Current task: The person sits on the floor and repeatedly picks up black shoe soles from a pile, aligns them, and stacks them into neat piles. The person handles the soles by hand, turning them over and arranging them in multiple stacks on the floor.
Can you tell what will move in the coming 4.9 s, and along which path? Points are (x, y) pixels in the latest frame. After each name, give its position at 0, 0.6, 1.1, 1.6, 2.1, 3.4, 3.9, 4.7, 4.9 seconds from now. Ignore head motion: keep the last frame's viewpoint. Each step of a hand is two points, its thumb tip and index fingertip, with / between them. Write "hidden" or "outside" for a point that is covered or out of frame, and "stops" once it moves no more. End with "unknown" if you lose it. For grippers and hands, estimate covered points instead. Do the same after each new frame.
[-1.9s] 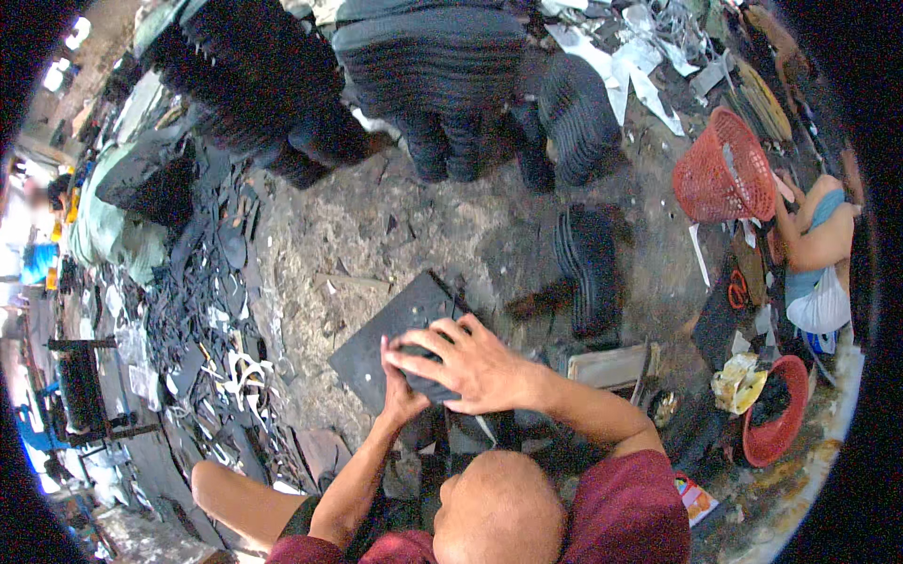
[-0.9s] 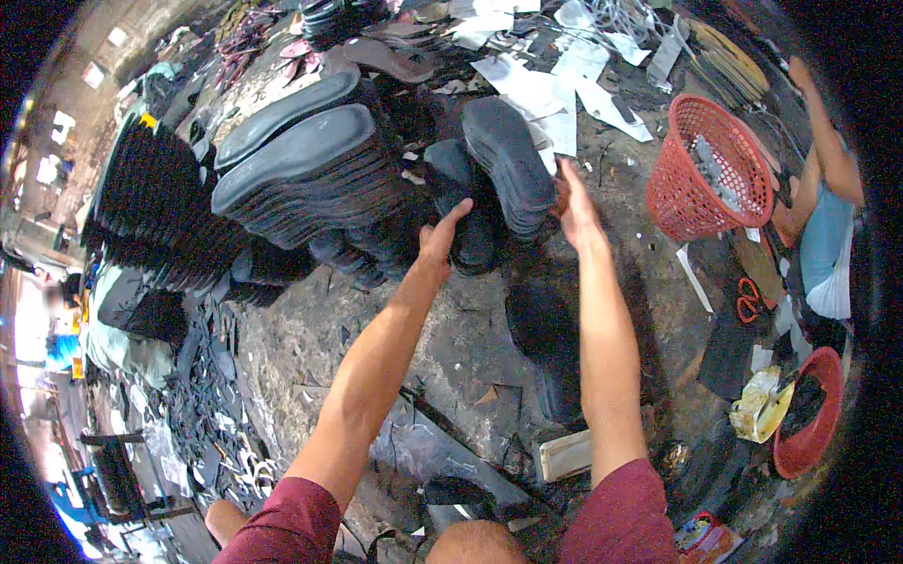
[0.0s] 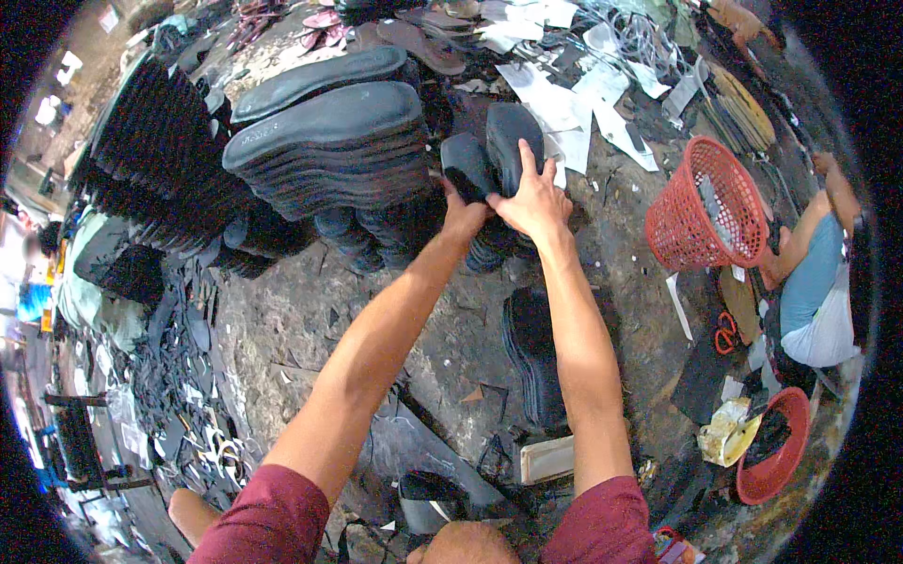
gathered bundle of black soles: hidden hidden outside outside (238, 536) (204, 474) (335, 410) (302, 428) (376, 442)
black shoe sole: hidden hidden (237, 535) (237, 535) (237, 535) (237, 535) (271, 535) hidden hidden
left hand: (493, 201)/(447, 180) (146, 524)/(131, 513) outside outside outside (242, 512)/(226, 499) (278, 530)/(268, 544) (291, 478)/(258, 387) (379, 467)/(366, 395)
right hand: (496, 202)/(528, 141) (514, 258)/(569, 211) (173, 510)/(159, 504) (269, 547)/(254, 537) (246, 539)/(239, 525) (239, 516)/(210, 473) (366, 437)/(354, 393) (299, 489)/(276, 422) (390, 458)/(384, 397)

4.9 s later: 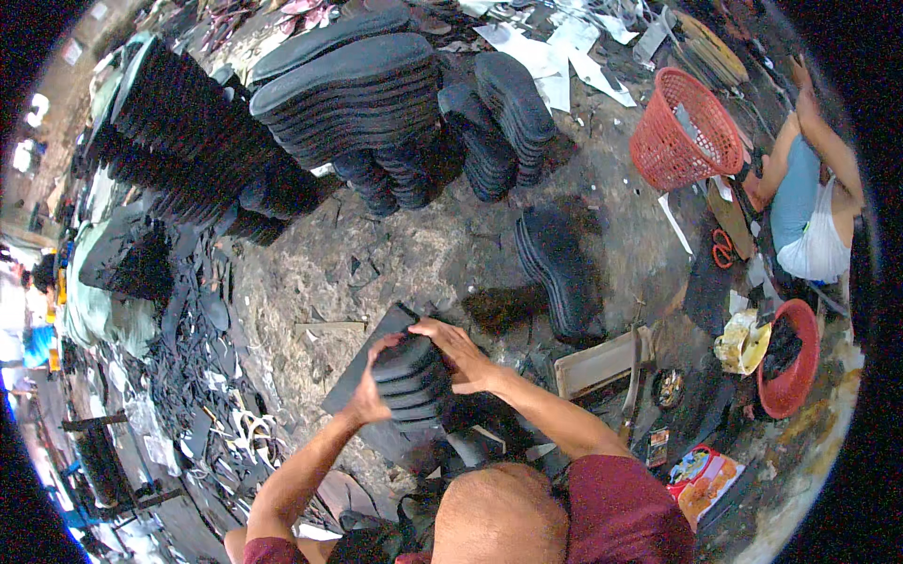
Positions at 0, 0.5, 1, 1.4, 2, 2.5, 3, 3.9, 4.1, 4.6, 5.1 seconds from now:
gathered bundle of black soles: (411, 378) (519, 87) (454, 107) (471, 97) hidden hidden hidden hidden hidden hidden hidden
tall stack of black soles: outside outside outside outside outside outside outside (252, 553) (194, 481) (363, 365) (375, 333)
left hand: (417, 405)/(391, 337) (519, 91)/(519, 95) (451, 99)/(452, 119) (470, 159)/(480, 168) outside outside outside outside (227, 555)/(199, 550) (350, 420)/(297, 412) (359, 372)/(352, 360)
right hand: (426, 391)/(412, 328) (575, 101)/(555, 85) (512, 98)/(524, 89) (558, 91)/(571, 77) (143, 412)/(112, 395) outside outside outside/(196, 542) (220, 532)/(150, 488) (397, 389)/(415, 327) (400, 396)/(352, 304)

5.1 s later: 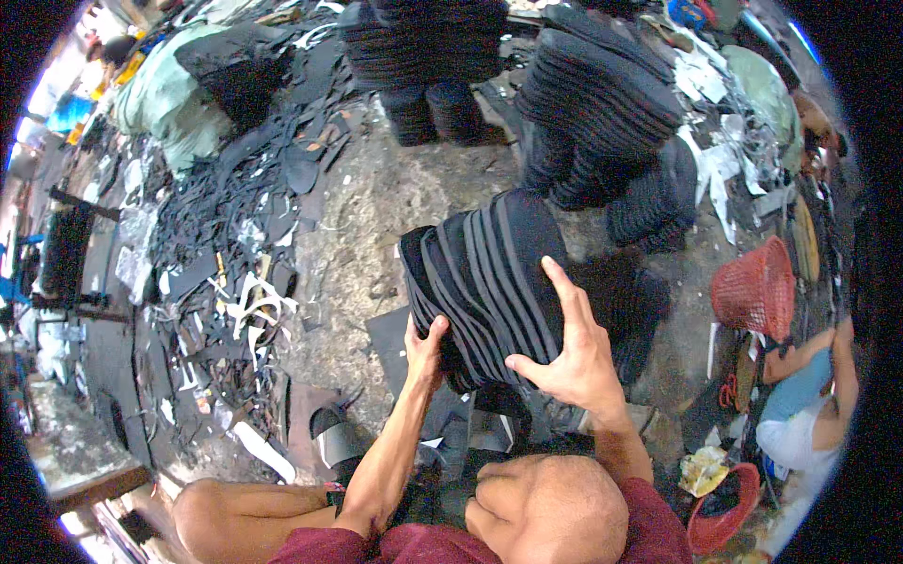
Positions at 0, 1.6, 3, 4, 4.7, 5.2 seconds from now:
tall stack of black soles: (483, 289) (432, 312) (482, 274) (497, 266) (501, 249) (555, 250)
short stack of black soles: (641, 321) (610, 323) hidden hidden hidden hidden
left hand: (444, 315)/(429, 299) (412, 312)/(431, 310) (458, 292)/(469, 277) (479, 282)/(478, 264) (489, 270)/(482, 255) (534, 272)/(516, 246)
right hand: (516, 358)/(552, 258) (589, 322)/(642, 310) (554, 317)/(607, 229) (696, 193)/(738, 161) (579, 289)/(615, 205) (567, 317)/(610, 254)

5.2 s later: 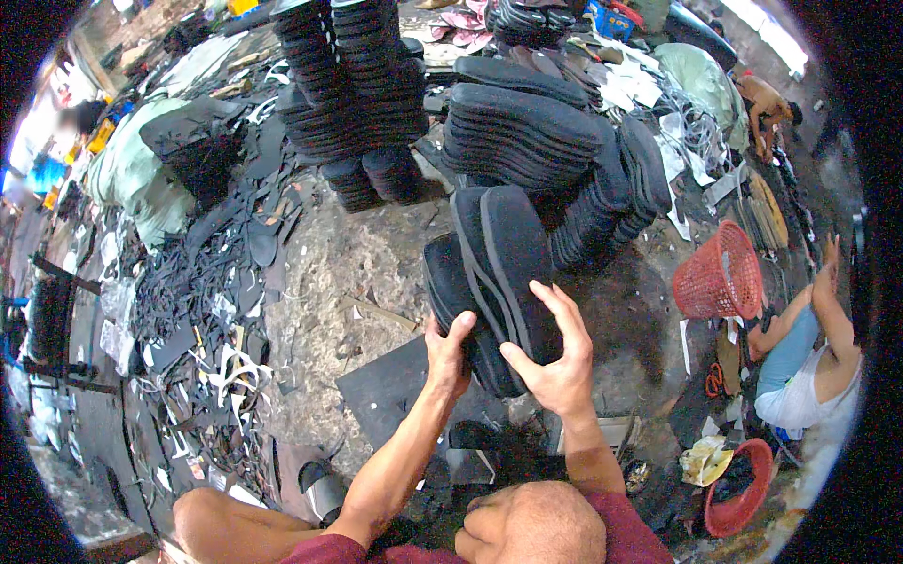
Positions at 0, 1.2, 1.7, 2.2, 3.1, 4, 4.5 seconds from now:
tall stack of black soles: (491, 289) (464, 324) (449, 318) (466, 297) (475, 324) (440, 307) (662, 114)
left hand: (472, 313)/(457, 292) (437, 331)/(455, 324) (426, 326)/(446, 318) (457, 321)/(440, 285) (496, 325)/(488, 288) (411, 296)/(451, 276) (456, 308)/(458, 250)
right hand: (505, 349)/(533, 284) (644, 139)/(665, 115) (628, 163)/(641, 140) (499, 326)/(524, 264) (633, 150)/(662, 117) (581, 147)/(592, 130) (637, 158)/(671, 129)

